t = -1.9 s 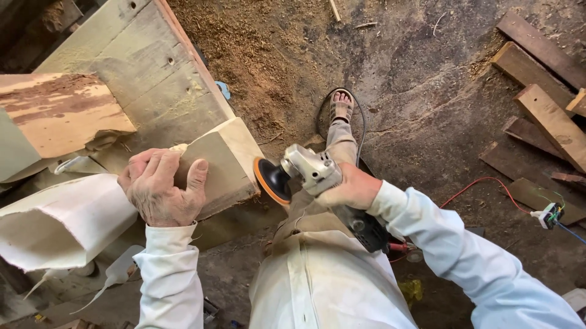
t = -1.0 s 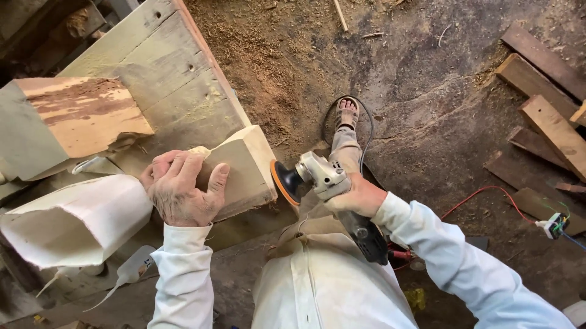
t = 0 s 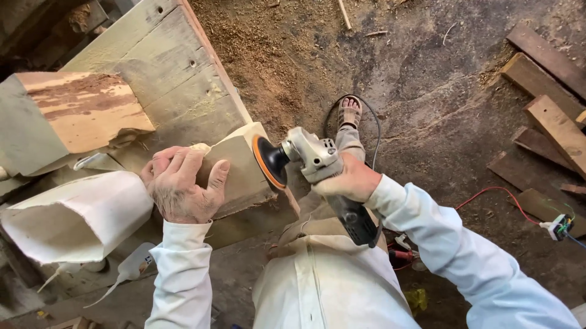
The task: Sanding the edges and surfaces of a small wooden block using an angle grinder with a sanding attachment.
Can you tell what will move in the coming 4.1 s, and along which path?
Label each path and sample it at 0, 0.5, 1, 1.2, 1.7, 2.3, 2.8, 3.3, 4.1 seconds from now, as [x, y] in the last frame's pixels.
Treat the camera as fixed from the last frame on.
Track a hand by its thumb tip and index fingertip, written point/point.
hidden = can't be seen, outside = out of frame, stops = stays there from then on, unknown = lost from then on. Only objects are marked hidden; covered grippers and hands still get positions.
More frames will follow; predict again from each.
angle grinder with orange sanding disc: [320, 164] [329, 180] [333, 172] [333, 165] [329, 167] [327, 164] [326, 164] [329, 175] [327, 172]
right hand: [317, 207]/[312, 192] [323, 211]/[321, 201] [328, 195]/[329, 187] [328, 187]/[329, 180] [323, 191]/[323, 181] [318, 187]/[318, 180] [317, 188]/[316, 180] [320, 204]/[317, 190] [321, 208]/[317, 192]

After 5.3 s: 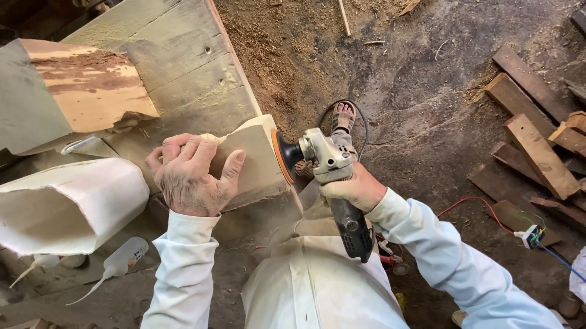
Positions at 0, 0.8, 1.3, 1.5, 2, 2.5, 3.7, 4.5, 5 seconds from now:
pale carved wooden block: [247, 162] [246, 163] [240, 169] [207, 184] [239, 181] [233, 182] [237, 187] [242, 181] [244, 182]
angle grinder with orange sanding disc: [331, 163] [336, 164] [418, 173] [436, 182] [357, 185] [243, 228] [212, 231] [186, 214] [176, 208]
left hand: [242, 152]/[220, 146] [242, 151]/[218, 150] [261, 199]/[218, 145] [234, 214]/[146, 200] [266, 199]/[195, 200] [258, 202]/[187, 189] [251, 202]/[191, 195] [259, 197]/[194, 190] [253, 198]/[195, 190]
right hand: [320, 191]/[315, 180] [330, 190]/[329, 187] [388, 204]/[393, 191] [414, 203]/[413, 204] [365, 232]/[367, 200] [272, 263]/[259, 220] [237, 252]/[201, 218] [217, 245]/[194, 207] [210, 242]/[182, 198]

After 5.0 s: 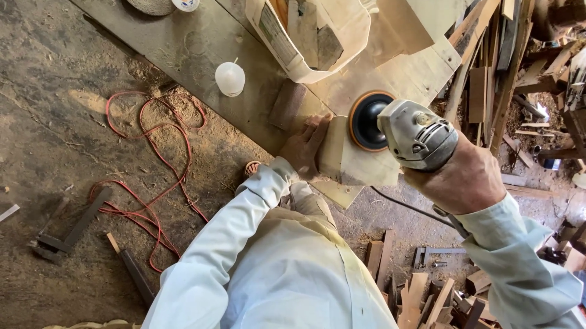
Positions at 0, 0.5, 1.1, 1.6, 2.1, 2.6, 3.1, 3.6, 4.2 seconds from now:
angle grinder with orange sanding disc: [415, 135] [407, 146] [401, 183] [400, 174] [418, 178] [397, 190] [410, 170] [419, 163] [418, 140]
left hand: [324, 163]/[326, 117] [326, 165]/[326, 117] [326, 164]/[326, 115] [329, 159]/[328, 115] [335, 175]/[333, 118] [334, 170]/[334, 116] [326, 167]/[336, 119] [333, 175]/[336, 118] [334, 171]/[335, 118]
right hand: [406, 171]/[429, 138] [403, 180]/[424, 150] [401, 211]/[420, 181] [400, 200]/[418, 166] [407, 208]/[407, 174] [402, 216]/[415, 171] [407, 190]/[417, 150] [416, 189]/[428, 154] [411, 167]/[416, 134]

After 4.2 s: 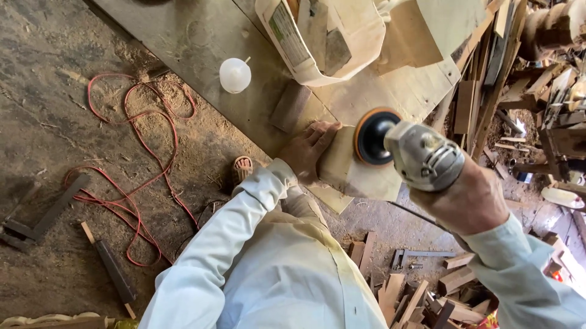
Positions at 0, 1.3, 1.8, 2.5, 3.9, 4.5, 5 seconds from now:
angle grinder with orange sanding disc: [422, 155] [404, 220] [402, 210] [389, 222] [441, 178] [413, 208] [432, 199]
left hand: [331, 177]/[338, 125] [331, 179]/[336, 126] [323, 170]/[340, 126] [328, 173]/[337, 127] [323, 167]/[336, 125] [334, 176]/[337, 125] [331, 168]/[336, 124]
right hand: [413, 182]/[421, 149] [406, 244]/[417, 212] [406, 229]/[417, 201] [401, 240]/[411, 216] [428, 206]/[444, 156] [406, 228]/[434, 198] [421, 222]/[436, 181]

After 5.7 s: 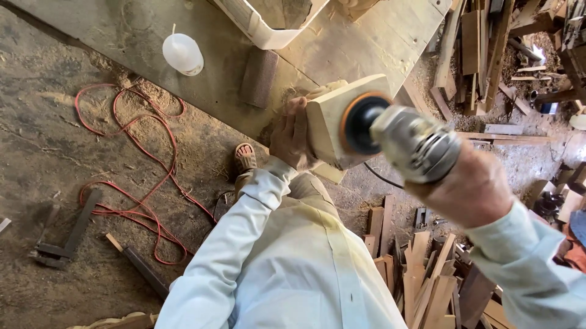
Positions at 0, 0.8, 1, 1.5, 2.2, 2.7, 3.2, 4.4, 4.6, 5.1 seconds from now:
pale carved wooden block: [348, 121] [349, 117] [351, 122] [351, 114] [350, 118] [350, 122] [350, 127] [348, 133] [346, 135] [343, 124]
angle grinder with orange sanding disc: [414, 144] [401, 161] [432, 137] [394, 162] [403, 163] [433, 141] [427, 115] [397, 105] [391, 122] [401, 138]
left hand: [308, 116]/[302, 104] [315, 132]/[301, 105] [309, 120]/[303, 102] [325, 144]/[306, 102] [320, 136]/[305, 103] [326, 149]/[303, 103] [314, 122]/[303, 104] [321, 145]/[304, 102] [319, 143]/[304, 102] [310, 123]/[306, 104]
right hand: [410, 166]/[422, 142] [403, 185]/[419, 144] [426, 169]/[431, 117] [386, 187]/[406, 147] [400, 192]/[423, 147] [427, 167]/[436, 129] [419, 148]/[430, 116] [393, 141]/[410, 107] [394, 153]/[405, 119] [406, 163]/[420, 136]

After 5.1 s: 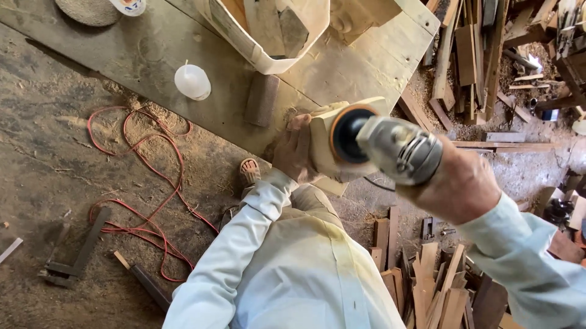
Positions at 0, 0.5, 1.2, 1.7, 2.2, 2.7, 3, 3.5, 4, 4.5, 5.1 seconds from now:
pale carved wooden block: [343, 137] [344, 140] [349, 141] [354, 132] [356, 134] [355, 137] [356, 136] [350, 137] [352, 133] [343, 131] [343, 144]
angle grinder with orange sanding disc: [398, 150] [389, 139] [388, 138] [394, 176] [387, 191] [378, 200] [382, 190] [420, 158] [402, 165] [396, 152] [425, 209]
left hand: [312, 137]/[307, 120] [321, 156]/[306, 119] [315, 131]/[309, 117] [323, 155]/[311, 116] [315, 136]/[310, 118] [312, 131]/[309, 117] [312, 133]/[308, 118] [326, 156]/[310, 118] [326, 157]/[311, 117] [329, 160]/[310, 124] [314, 152]/[315, 109]
right hand: [404, 174]/[416, 148] [385, 164]/[396, 125] [393, 160]/[398, 122] [396, 207]/[412, 160] [394, 207]/[406, 191] [401, 218]/[400, 187] [398, 203]/[400, 179] [419, 178]/[431, 148] [402, 197]/[421, 152] [402, 184]/[413, 158] [428, 238]/[443, 208]

